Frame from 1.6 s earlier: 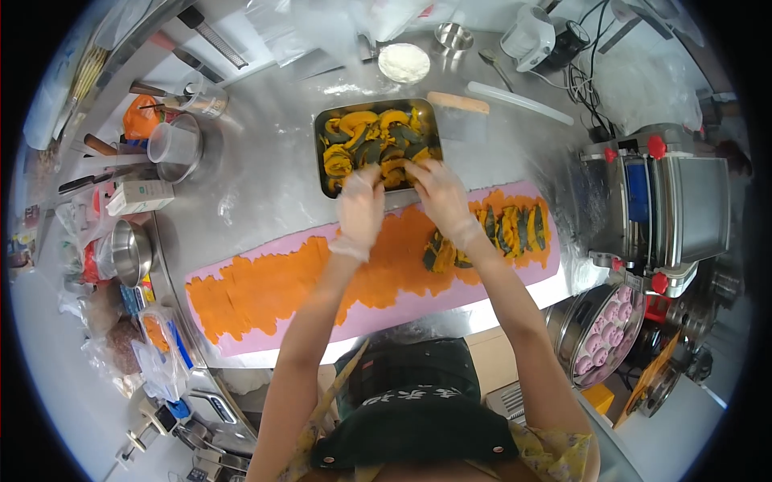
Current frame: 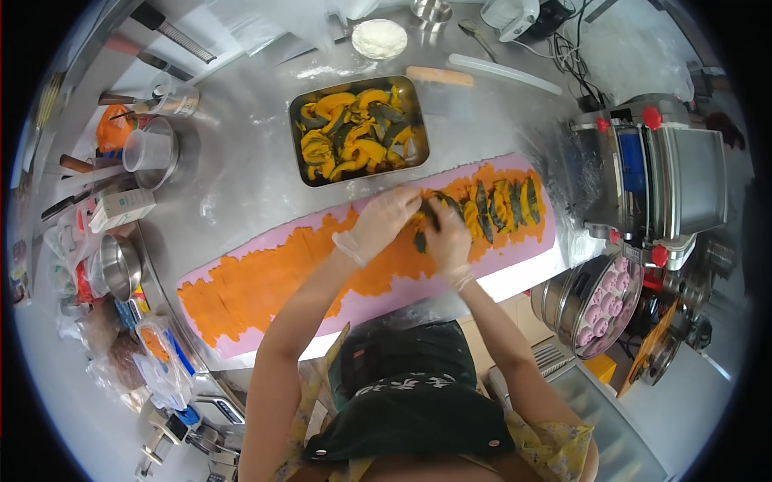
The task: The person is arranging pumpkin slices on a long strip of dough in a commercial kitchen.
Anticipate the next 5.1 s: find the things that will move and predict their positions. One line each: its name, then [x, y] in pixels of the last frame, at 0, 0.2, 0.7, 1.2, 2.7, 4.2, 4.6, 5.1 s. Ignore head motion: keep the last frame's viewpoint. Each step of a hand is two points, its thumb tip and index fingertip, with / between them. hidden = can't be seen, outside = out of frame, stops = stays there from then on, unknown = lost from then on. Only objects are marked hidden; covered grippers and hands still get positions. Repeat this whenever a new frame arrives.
yellow pumpkin wedge: hidden hidden hidden hidden [346, 174] [379, 236] stops
left hand: [405, 212]/[420, 197] [398, 241]/[415, 221] [397, 242]/[416, 220] [396, 272]/[400, 247] [335, 189]/[330, 174] [370, 264]/[376, 237] [380, 266]/[385, 239] [388, 246]/[392, 218]
right hand: [424, 223]/[433, 199] [420, 259]/[426, 229] [398, 271]/[408, 239] [405, 265]/[409, 235] [392, 230]/[391, 212] [378, 285]/[386, 255] [408, 274]/[423, 246] [410, 248]/[408, 220]

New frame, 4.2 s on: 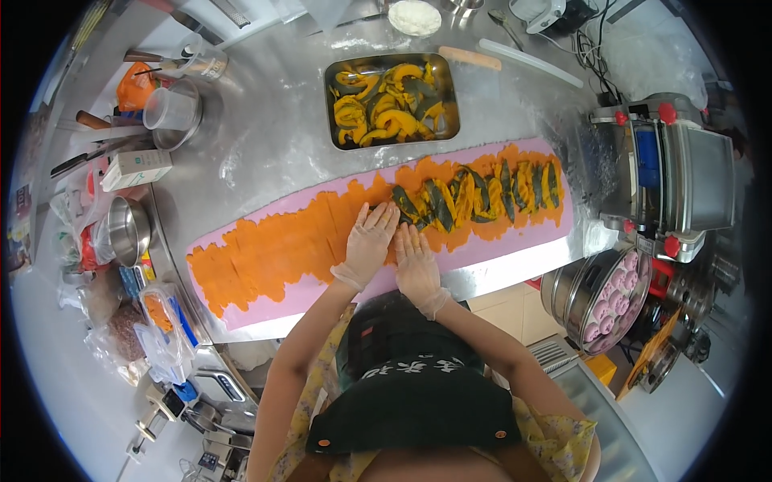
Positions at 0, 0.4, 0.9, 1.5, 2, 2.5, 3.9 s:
pumpkin slice with green skin: hidden hidden hidden [425, 77] [397, 175] [379, 201] [381, 203]
curved pumpkin slice: hidden hidden hidden [346, 74] [341, 74] [364, 218] [372, 219]
left hand: [388, 237]/[396, 209] [398, 239]/[404, 211] [408, 219]/[413, 191] [363, 108]/[358, 84] [347, 86]/[340, 75] [367, 232]/[356, 209] [352, 138]/[359, 117]
right hand: [395, 259]/[404, 229] [427, 249]/[443, 220] [430, 222]/[430, 193] [428, 93]/[425, 74] [395, 184]/[399, 169] [406, 231]/[395, 203] [408, 142]/[413, 127]

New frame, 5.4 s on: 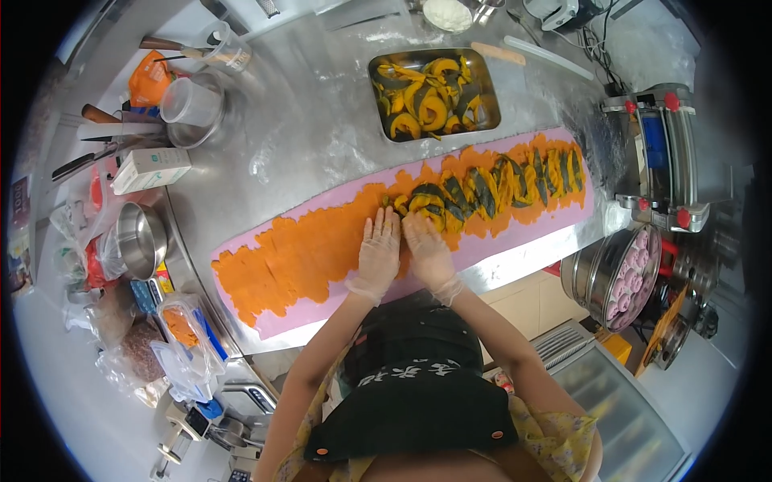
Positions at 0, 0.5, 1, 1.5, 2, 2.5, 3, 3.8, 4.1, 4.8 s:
handful of pumpkin slices: hidden hidden hidden [443, 95] [379, 229] [380, 225] [380, 225] hidden hidden hidden
handful of pumpkin slices: hidden hidden hidden hidden hidden hidden [441, 112] [372, 217] [360, 229] [360, 229]
left hand: [393, 243]/[392, 214] [392, 232]/[394, 199] [360, 236]/[367, 203] [351, 243]/[360, 212] [355, 246]/[348, 214] [401, 259]/[376, 223] [374, 240]/[358, 209] [386, 250]/[366, 216] [390, 257]/[367, 220] [375, 271]/[362, 242]
right hand: [416, 250]/[411, 220] [443, 116]/[428, 98] [433, 101]/[419, 97] [450, 110]/[440, 95] [391, 241]/[393, 221] [437, 172]/[432, 154] [447, 120]/[455, 107] [386, 193]/[388, 182] [361, 166]/[361, 160] [421, 154]/[417, 144]

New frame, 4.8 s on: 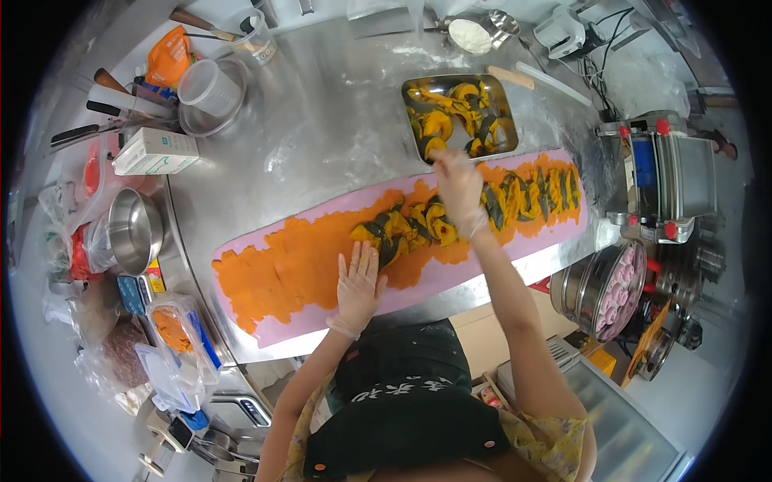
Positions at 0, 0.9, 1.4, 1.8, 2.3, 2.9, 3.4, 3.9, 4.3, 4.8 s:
curved pumpkin slice: [434, 148] [352, 245] [357, 244] [357, 244] [357, 244] [357, 244] [357, 244] hidden hidden hidden
pumpkin slice with green skin: hidden hidden hidden [421, 100] [343, 250] [344, 250] [344, 250] [344, 250] hidden hidden
handful of pumpkin slices: hidden hidden hidden hidden [432, 130] [432, 130] [426, 132] [404, 157] [327, 250] [333, 254]
left hand: [384, 279]/[373, 249] [349, 263]/[325, 237] [368, 255]/[359, 226] [329, 255]/[308, 229] [326, 266]/[307, 242] [348, 259]/[338, 231] [322, 261]/[307, 236] [290, 269]/[275, 251] [316, 272]/[299, 248] [335, 273]/[333, 245]
right hand: [439, 166]/[435, 156] [370, 251]/[374, 238] [445, 155]/[448, 147] [427, 110]/[427, 97] [348, 266]/[353, 247] [458, 144]/[460, 135] [423, 123]/[434, 119] [418, 160]/[420, 147] [336, 256]/[346, 240] [363, 262]/[351, 238]

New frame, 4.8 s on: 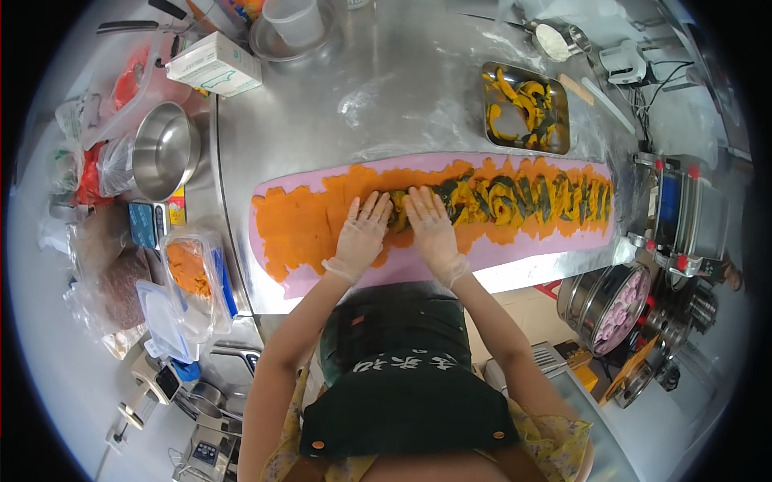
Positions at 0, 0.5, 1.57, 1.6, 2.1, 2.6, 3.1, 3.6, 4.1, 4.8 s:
handful of pumpkin slices: hidden hidden [537, 105] [536, 103] [423, 182] [360, 219] [353, 220] [347, 221] [347, 214] [347, 214]
left hand: [383, 232]/[387, 203] [391, 256]/[380, 220] [396, 236]/[375, 205] [389, 238]/[368, 208] [316, 229]/[304, 206] [353, 225]/[354, 196] [343, 232]/[350, 204] [336, 238]/[343, 210] [346, 251]/[353, 222] [324, 251]/[333, 219]
right hand: [417, 225]/[410, 199] [416, 246]/[419, 217] [532, 112]/[538, 105] [533, 113]/[539, 106] [425, 179]/[428, 164] [368, 227]/[386, 206] [342, 252]/[346, 225] [375, 239]/[367, 212] [371, 259]/[371, 228] [511, 131]/[511, 115]

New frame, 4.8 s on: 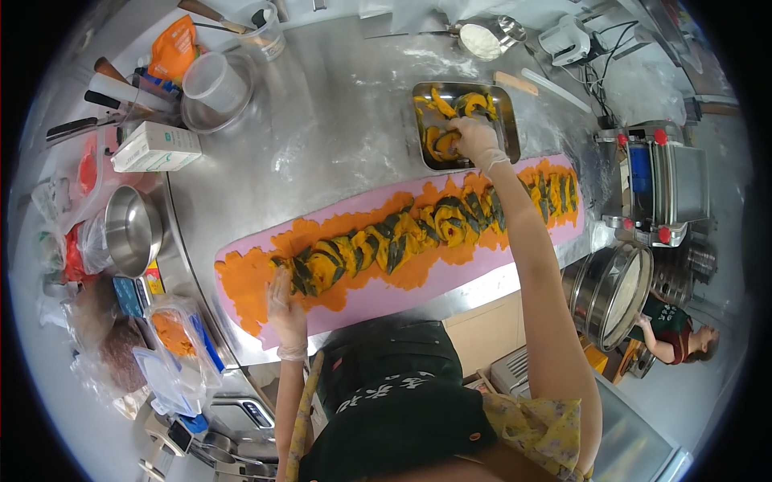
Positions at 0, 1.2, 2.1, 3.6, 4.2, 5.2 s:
curved pumpkin slices: [444, 143] [278, 278] [281, 274] [281, 274] hidden hidden
curved pumpkin slices: [475, 105] [475, 105] [475, 105] [320, 243] [272, 286] [257, 287]
left hand: [288, 302]/[288, 272] [256, 300]/[246, 273] [276, 288]/[275, 262] [253, 308]/[245, 289] [281, 290]/[266, 262] [260, 309]/[244, 288]
right hand: [455, 145]/[453, 129] [281, 288]/[277, 264] [294, 313]/[287, 291] [328, 249]/[326, 229] [293, 293]/[287, 275] [459, 123]/[465, 115]

